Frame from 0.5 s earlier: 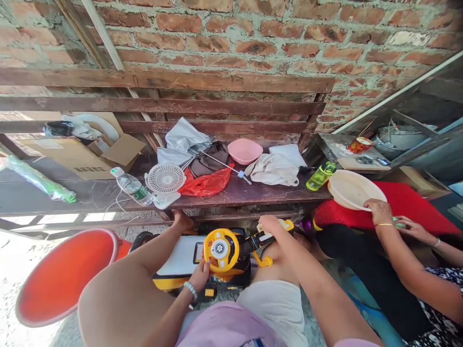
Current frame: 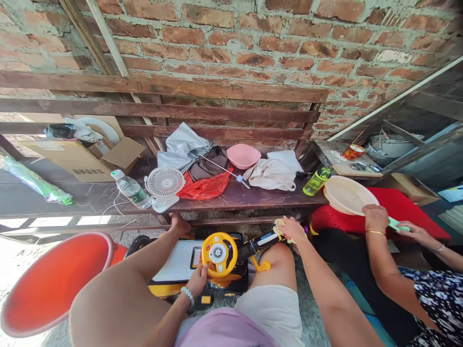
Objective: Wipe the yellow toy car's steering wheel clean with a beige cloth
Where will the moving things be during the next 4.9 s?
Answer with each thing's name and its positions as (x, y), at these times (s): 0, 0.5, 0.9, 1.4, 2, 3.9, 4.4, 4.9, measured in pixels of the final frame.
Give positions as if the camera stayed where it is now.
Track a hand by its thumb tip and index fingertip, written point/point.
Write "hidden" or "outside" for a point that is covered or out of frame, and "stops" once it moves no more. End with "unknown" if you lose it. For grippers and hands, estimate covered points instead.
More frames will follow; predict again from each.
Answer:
beige cloth: (279, 229) (294, 237) (290, 243) (291, 241) (289, 232) (276, 251) (296, 234) (262, 236)
right hand: (279, 224)/(281, 220) (296, 229)/(297, 224) (281, 238)/(278, 231) (286, 237)/(282, 230) (281, 229)/(279, 227) (270, 254)/(263, 246) (277, 233)/(274, 230) (258, 231)/(256, 230)

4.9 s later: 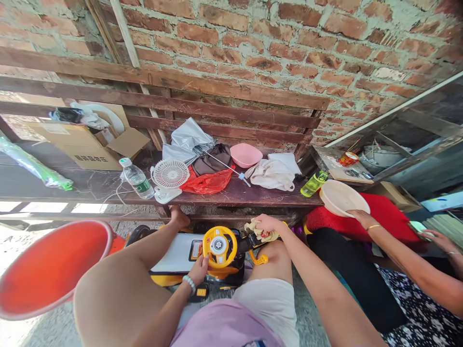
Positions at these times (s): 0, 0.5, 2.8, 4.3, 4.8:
beige cloth: (260, 231) (271, 227) (271, 250) (266, 237) (277, 231)
right hand: (257, 226)/(255, 226) (252, 233)/(251, 229) (268, 249)/(259, 241) (266, 238)/(259, 231) (275, 227)/(271, 219)

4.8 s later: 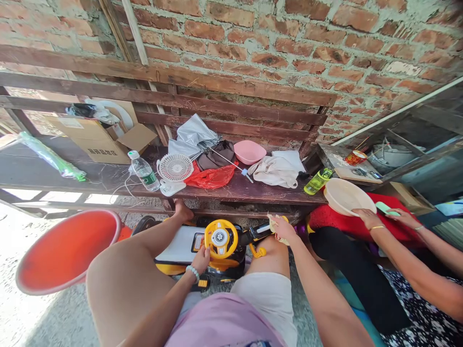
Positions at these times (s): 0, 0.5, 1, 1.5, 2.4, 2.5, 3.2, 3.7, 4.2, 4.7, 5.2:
beige cloth: (279, 228) (268, 240) (280, 225) (273, 225) (259, 226) (260, 225) (259, 242) (264, 229) (262, 239) (264, 235) (280, 232)
right hand: (278, 224)/(273, 217) (266, 232)/(260, 226) (280, 229)/(276, 219) unknown

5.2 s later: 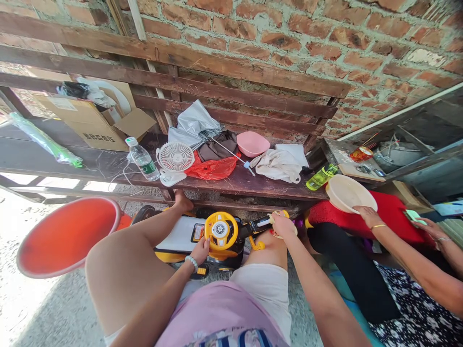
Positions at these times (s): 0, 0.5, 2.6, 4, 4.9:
beige cloth: (279, 226) (287, 225) hidden (286, 230) (295, 218)

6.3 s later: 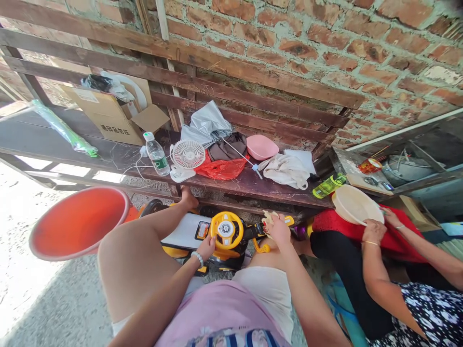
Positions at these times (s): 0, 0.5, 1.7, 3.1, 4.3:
beige cloth: (269, 222) (259, 252) (249, 252) (230, 256) (238, 256)
right hand: (270, 221)/(268, 217) (243, 241)/(241, 232) (234, 253)/(229, 251) (232, 264)/(231, 246) (239, 259)/(237, 246)

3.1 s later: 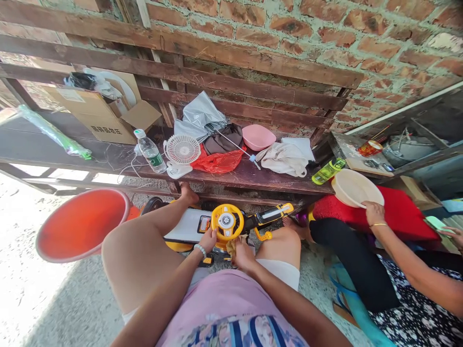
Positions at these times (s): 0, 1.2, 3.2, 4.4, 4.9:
beige cloth: (233, 248) (241, 247) (241, 242) hidden hidden
right hand: (235, 255)/(234, 238) (242, 250)/(240, 237) (249, 241)/(242, 237) (217, 205)/(219, 204) unknown

